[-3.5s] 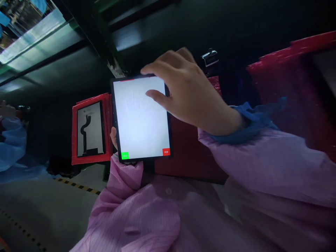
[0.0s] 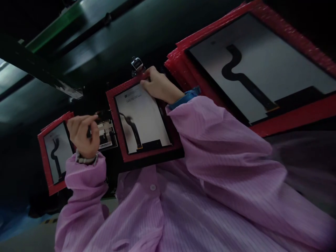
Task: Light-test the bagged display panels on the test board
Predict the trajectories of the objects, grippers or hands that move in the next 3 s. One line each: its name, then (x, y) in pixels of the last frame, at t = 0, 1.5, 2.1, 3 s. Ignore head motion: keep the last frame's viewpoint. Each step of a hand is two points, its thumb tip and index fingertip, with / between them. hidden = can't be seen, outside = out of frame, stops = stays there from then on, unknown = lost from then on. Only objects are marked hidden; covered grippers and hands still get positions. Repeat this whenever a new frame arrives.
display panel with black flex cable: (143, 120) (140, 119) (142, 120) (138, 104)
red bubble-wrap bag: (142, 119) (142, 119) (140, 119) (138, 99)
orange test board ribbon cable: (104, 114) (116, 123) (97, 107) (97, 107)
left hand: (97, 123)/(101, 117) (109, 120)/(111, 125) (124, 124)/(127, 116) (124, 123)/(103, 109)
right hand: (143, 84)/(143, 79) (118, 120)/(122, 126) (145, 77)/(147, 75) (147, 52)/(156, 41)

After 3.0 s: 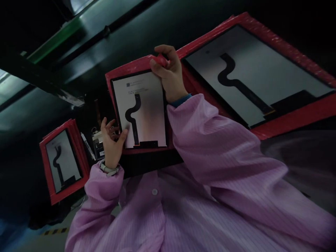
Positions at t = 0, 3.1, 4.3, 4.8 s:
display panel on red bubble bag: (252, 77) (252, 77) (224, 103) (148, 132)
left hand: (126, 129)/(105, 116) (161, 232)/(160, 216) (176, 146)/(177, 135) (145, 151)/(140, 142)
right hand: (147, 62)/(155, 52) (137, 86)/(134, 68) (207, 152)/(197, 146) (181, 163)/(168, 157)

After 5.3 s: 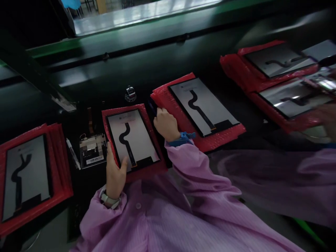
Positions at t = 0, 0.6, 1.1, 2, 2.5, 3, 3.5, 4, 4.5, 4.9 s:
blue marker pen: (152, 107) (151, 157) (151, 162) (151, 154) (158, 151) (209, 130) (262, 107) (259, 106) (259, 138) (153, 157)
blue pen cap: hidden (143, 174) (139, 182) (120, 161) (120, 162) (117, 159) (116, 156) (116, 155) (118, 162) (129, 169)
left hand: (126, 155)/(113, 142) (148, 177)/(150, 178) (143, 183)/(141, 197) (121, 161)/(127, 165) (122, 161)/(127, 166) (120, 159)/(123, 163) (119, 156)/(120, 160) (120, 156)/(120, 160) (124, 161)/(122, 157) (133, 170)/(136, 167)
right hand: (158, 117)/(156, 113) (141, 168)/(143, 173) (143, 175)/(141, 178) (139, 154)/(147, 163) (146, 150)/(152, 158) unknown

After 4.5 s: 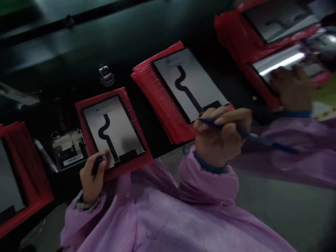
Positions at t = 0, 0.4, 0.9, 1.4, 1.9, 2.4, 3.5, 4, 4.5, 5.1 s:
blue marker pen: (249, 137) (133, 157) (135, 173) (139, 180) (116, 98) (120, 109) stops
blue pen cap: (98, 162) (108, 170) (115, 180) hidden hidden hidden hidden hidden hidden hidden
orange test board ribbon cable: (60, 116) (60, 116) (60, 116) (60, 116) (60, 116) (60, 116) (51, 115) (70, 125) (89, 133) (92, 136)
left hand: (104, 160)/(103, 155) (113, 170)/(118, 165) (117, 188)/(121, 177) (128, 200)/(132, 188) (86, 165)/(89, 158) (71, 122)/(56, 112) (56, 121)/(63, 121) (70, 125)/(77, 130) (88, 133)/(91, 134) (92, 135)/(93, 137)
right hand: (224, 125)/(211, 130) (119, 156)/(121, 162) (118, 171)/(117, 175) (117, 180)/(109, 183) (122, 110)/(126, 109) (110, 120)/(110, 112) (100, 136)/(94, 114) (94, 132)/(97, 142) (95, 137)/(102, 140) (94, 136)/(100, 138)

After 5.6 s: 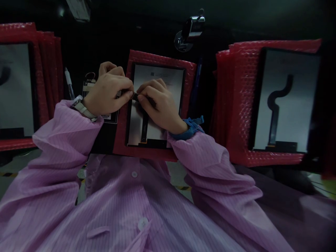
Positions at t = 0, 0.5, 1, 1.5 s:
orange test board ribbon cable: (130, 94) (130, 94) (129, 94) (110, 84)
left hand: (133, 93)/(130, 96) (137, 94)/(130, 97) (138, 96)/(133, 98) (123, 74)/(123, 56)
right hand: (138, 96)/(140, 102) (138, 97)/(140, 103) (139, 97)/(140, 104) (149, 93)/(137, 99)

